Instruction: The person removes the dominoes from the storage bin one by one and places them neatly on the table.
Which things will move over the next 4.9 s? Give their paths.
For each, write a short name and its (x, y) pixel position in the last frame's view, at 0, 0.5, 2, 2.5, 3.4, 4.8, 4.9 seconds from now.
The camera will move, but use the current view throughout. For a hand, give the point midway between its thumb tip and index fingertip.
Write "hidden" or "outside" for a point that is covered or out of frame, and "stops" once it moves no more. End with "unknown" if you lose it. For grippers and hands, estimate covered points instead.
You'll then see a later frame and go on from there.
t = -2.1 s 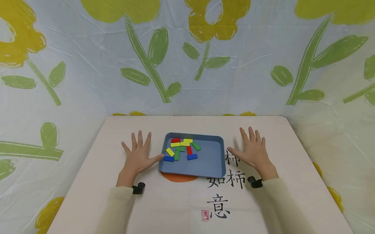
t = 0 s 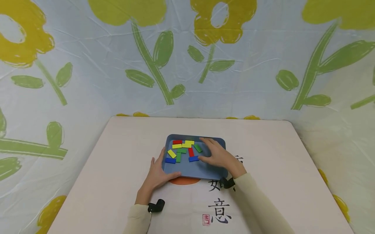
green domino: (197, 148) (197, 148) (197, 148) (196, 148) (206, 144) (235, 143) (236, 144)
right hand: (199, 148) (199, 145) (196, 149) (195, 149) (206, 146) (236, 144) (237, 145)

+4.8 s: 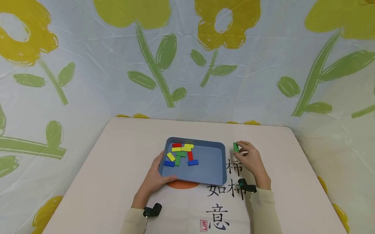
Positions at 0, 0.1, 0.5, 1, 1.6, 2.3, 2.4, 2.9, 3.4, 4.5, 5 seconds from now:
right hand: (236, 148) (237, 149) (236, 152) (235, 153) (235, 153) (235, 150) (233, 149) (216, 146) (199, 151) (193, 155) (194, 154)

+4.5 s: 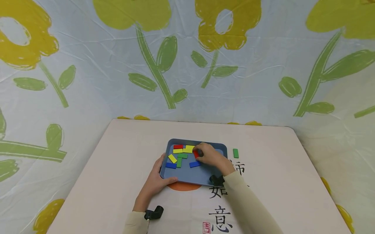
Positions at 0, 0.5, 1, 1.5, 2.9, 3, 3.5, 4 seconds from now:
red domino: (196, 154) (196, 152) (203, 151) (208, 154) (224, 150) (226, 149) (237, 149) (241, 152)
right hand: (194, 156) (195, 155) (201, 153) (206, 155) (223, 151) (225, 150) (237, 150) (240, 152)

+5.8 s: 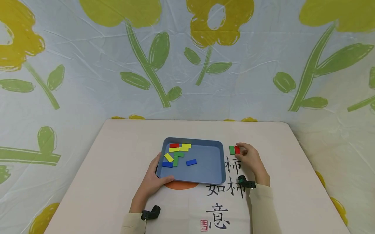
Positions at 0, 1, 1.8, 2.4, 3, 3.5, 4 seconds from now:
right hand: (238, 150) (237, 150) (224, 145) (198, 153) (191, 162) (190, 163) (194, 159)

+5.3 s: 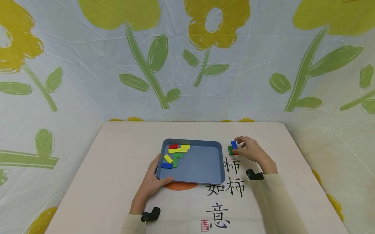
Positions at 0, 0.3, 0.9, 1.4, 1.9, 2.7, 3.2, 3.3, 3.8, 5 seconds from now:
blue domino: (234, 145) (238, 148) stops
right hand: (234, 146) (239, 150) (241, 151) (242, 152) (242, 152) (220, 137) (191, 147) (187, 150) (178, 155) (180, 162)

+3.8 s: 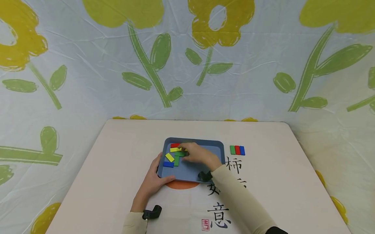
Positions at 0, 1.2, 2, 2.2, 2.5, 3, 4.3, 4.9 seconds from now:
green domino: (180, 153) (183, 160) (183, 160) (184, 159) (187, 156) (201, 149) (243, 148) (248, 149)
right hand: (180, 154) (182, 161) (181, 162) (182, 161) (186, 158) (200, 151) (244, 149) (248, 152)

